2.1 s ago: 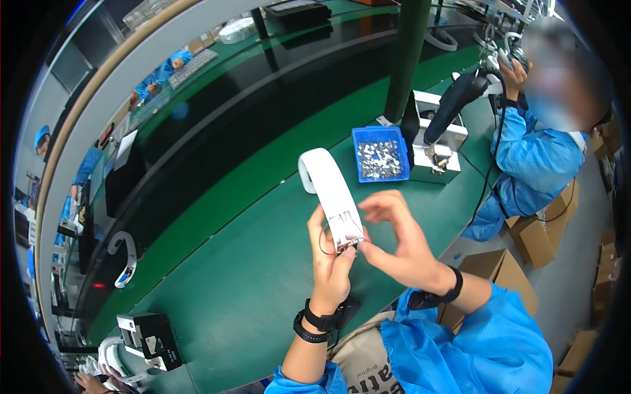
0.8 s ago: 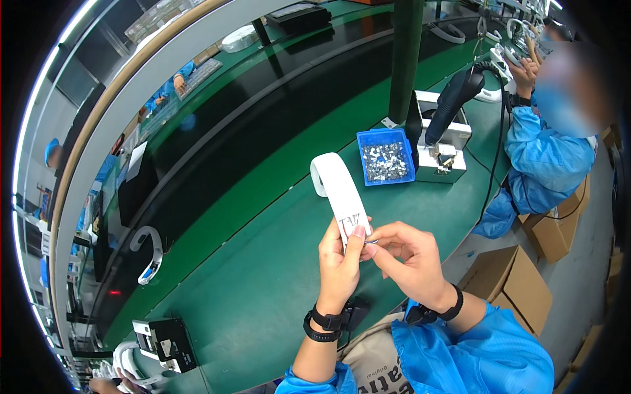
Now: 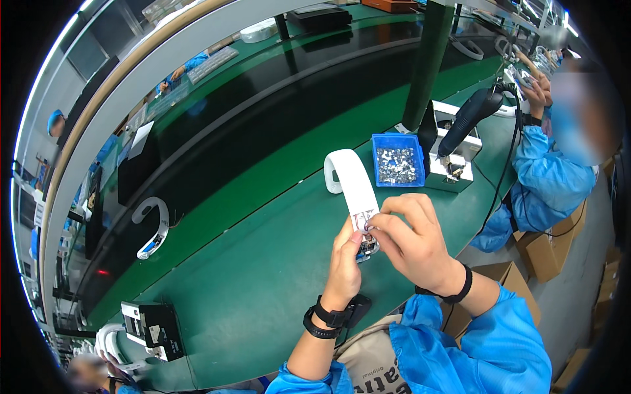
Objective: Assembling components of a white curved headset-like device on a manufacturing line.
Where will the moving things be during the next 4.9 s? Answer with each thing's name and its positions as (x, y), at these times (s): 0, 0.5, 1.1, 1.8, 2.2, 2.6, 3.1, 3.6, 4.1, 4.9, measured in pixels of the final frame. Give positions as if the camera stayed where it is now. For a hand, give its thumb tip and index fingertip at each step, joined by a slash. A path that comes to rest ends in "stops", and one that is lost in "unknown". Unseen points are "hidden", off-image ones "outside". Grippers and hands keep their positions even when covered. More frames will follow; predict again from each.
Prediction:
white curved headset device: (357, 190) (355, 188) (342, 179) (297, 141) stops
white curved headset device: (162, 227) (162, 227) (162, 227) (187, 198) (191, 180) (172, 239) (162, 309) (148, 329) (241, 215) (315, 193)
left hand: (355, 231)/(368, 207) (353, 230)/(369, 209) (350, 218)/(354, 218) (196, 199)/(186, 201) (203, 182)/(201, 188) (236, 205)/(252, 204) (304, 215)/(278, 193) (326, 210)/(335, 198) (326, 232)/(325, 208) (332, 234)/(331, 209)
right hand: (381, 238)/(376, 226) (385, 247)/(378, 234) (391, 235)/(387, 235) (358, 261)/(353, 261) (362, 252)/(358, 254) (393, 201)/(390, 201) (405, 158)/(399, 149) (405, 155)/(406, 153) (373, 206)/(369, 201) (361, 242)/(351, 229)

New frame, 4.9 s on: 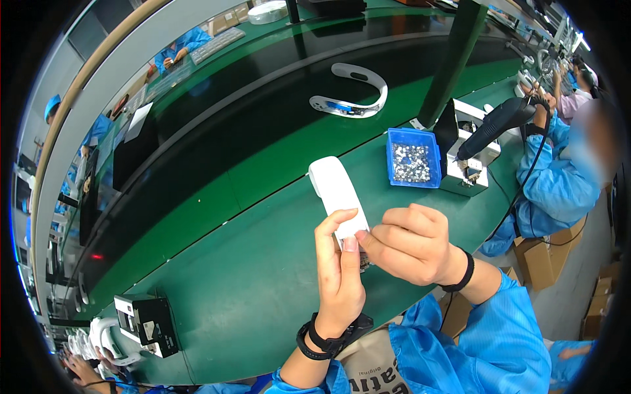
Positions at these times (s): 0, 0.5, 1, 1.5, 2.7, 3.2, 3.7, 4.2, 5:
white curved headset device: (337, 197) (335, 204) (328, 205) (330, 203) (353, 204) (351, 201) (349, 197) (373, 254) (354, 203)
dark electric screwdriver: (496, 125) (496, 125) (517, 137) (502, 137) (528, 168) (509, 172) (496, 163) (493, 165) (521, 157)
left hand: (347, 238)/(346, 210) (336, 240)/(336, 220) (339, 242)/(335, 224) (348, 237)/(345, 220) (356, 237)/(356, 219) (357, 237)/(359, 218) (360, 234)/(360, 217) (359, 239)/(361, 224) (361, 237)/(360, 216)
right hand: (377, 248)/(368, 235) (480, 179)/(489, 160) (506, 123)/(506, 117) (495, 124)/(490, 130) (572, 163)/(525, 147) (588, 171)/(462, 159) (568, 175)/(418, 183) (551, 167)/(360, 161) (554, 167)/(509, 140)

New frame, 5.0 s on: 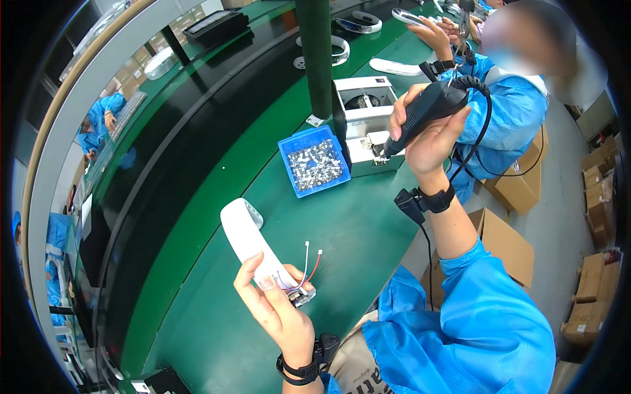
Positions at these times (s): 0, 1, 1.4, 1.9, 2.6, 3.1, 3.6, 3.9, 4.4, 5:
white curved headset device: (251, 244) (268, 234) (263, 233) (263, 228) (266, 240) (255, 248) (265, 243) (269, 242) (266, 241) (267, 237)
dark electric screwdriver: (424, 113) (406, 200) (300, 240) (257, 282) (358, 194) (401, 119) (367, 92) stops
left hand: (264, 277)/(260, 255) (298, 265)/(280, 243) (293, 265)/(276, 245) (307, 267)/(280, 244) (302, 290)/(270, 248) (295, 297)/(256, 254) (302, 301)/(264, 247) (290, 304)/(276, 240) (286, 301)/(273, 237) (286, 297)/(273, 238)
right hand: (473, 106)/(406, 99) (547, 134)/(434, 131) (480, 158)/(276, 196) (355, 242)/(237, 257) (525, 141)/(333, 141) (386, 155)/(403, 105) (345, 265)/(341, 260) (342, 332)/(338, 326) (329, 326)/(324, 321) (317, 285)/(307, 281)

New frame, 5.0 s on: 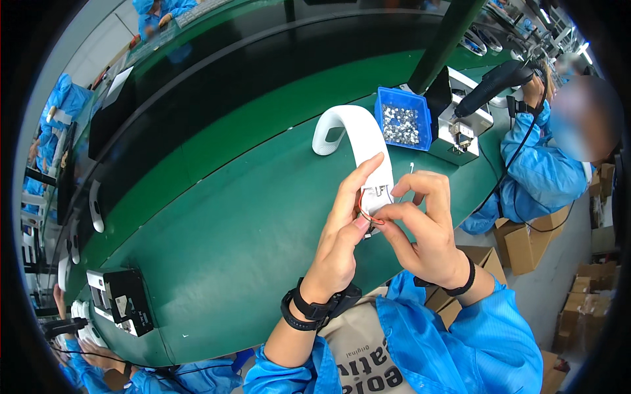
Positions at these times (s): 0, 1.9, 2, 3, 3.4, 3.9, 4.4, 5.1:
white curved headset device: (367, 153) (332, 164) (331, 165) (342, 159) (347, 159) (349, 156) (348, 156) (335, 162)
left hand: (366, 220)/(370, 157) (369, 220)/(346, 161) (367, 221)/(342, 162) (370, 220)/(350, 161) (370, 227)/(353, 162) (376, 228)/(356, 160) (372, 227)/(353, 158) (358, 229)/(341, 165)
right hand: (384, 225)/(385, 214) (367, 229)/(364, 180) (370, 227)/(370, 180) (398, 269)/(388, 272) (393, 240)/(394, 232) (389, 224)/(391, 215) (386, 227)/(384, 216) (370, 226)/(352, 184)

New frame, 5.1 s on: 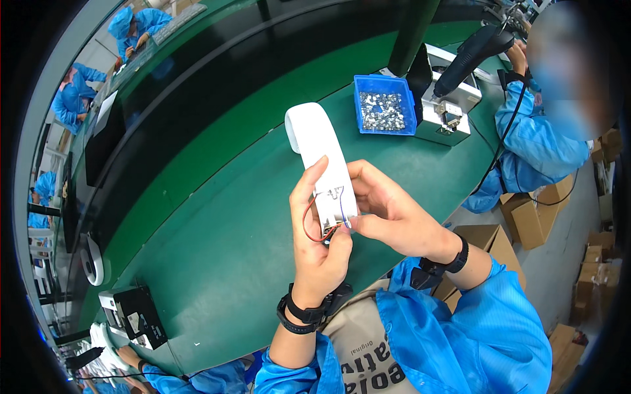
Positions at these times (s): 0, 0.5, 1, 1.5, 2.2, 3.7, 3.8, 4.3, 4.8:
white curved headset device: (321, 158) (319, 156) (289, 171) (225, 88) (373, 11) stops
left hand: (341, 226)/(314, 164) (340, 224)/(307, 166) (315, 246)/(279, 177) (243, 214)/(237, 198) (258, 218)/(257, 202) (133, 205)/(128, 210) (132, 204)/(126, 208) (155, 220)/(145, 210) (133, 187)/(144, 181)
right hand: (351, 223)/(328, 181) (345, 225)/(327, 179) (332, 239)/(319, 214) (271, 101)/(254, 84) (301, 195)/(288, 181) (286, 193)/(287, 194) (286, 193)/(286, 194) (283, 192)/(284, 193) (281, 182)/(282, 184)

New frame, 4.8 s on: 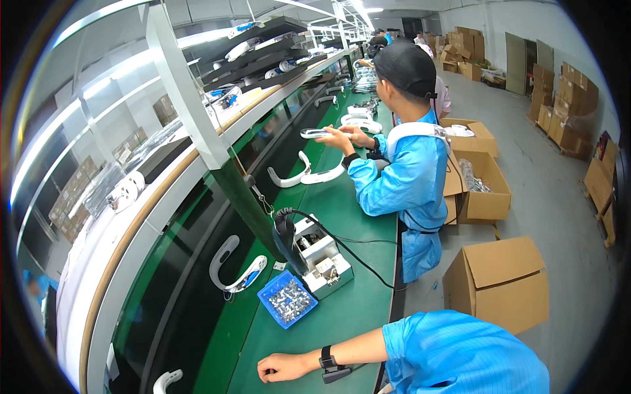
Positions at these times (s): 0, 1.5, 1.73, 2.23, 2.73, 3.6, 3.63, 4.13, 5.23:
white curved headset device: (165, 381) outside outside (237, 389) (236, 390) (237, 388) stops
left hand: outside outside outside/(246, 387) outside/(245, 379) outside/(241, 374) stops
right hand: (267, 379)/(269, 380) (291, 310)/(289, 308) (289, 304)/(285, 303) (285, 340)/(283, 339) (278, 381)/(274, 379) outside outside outside (296, 393)/(290, 390)

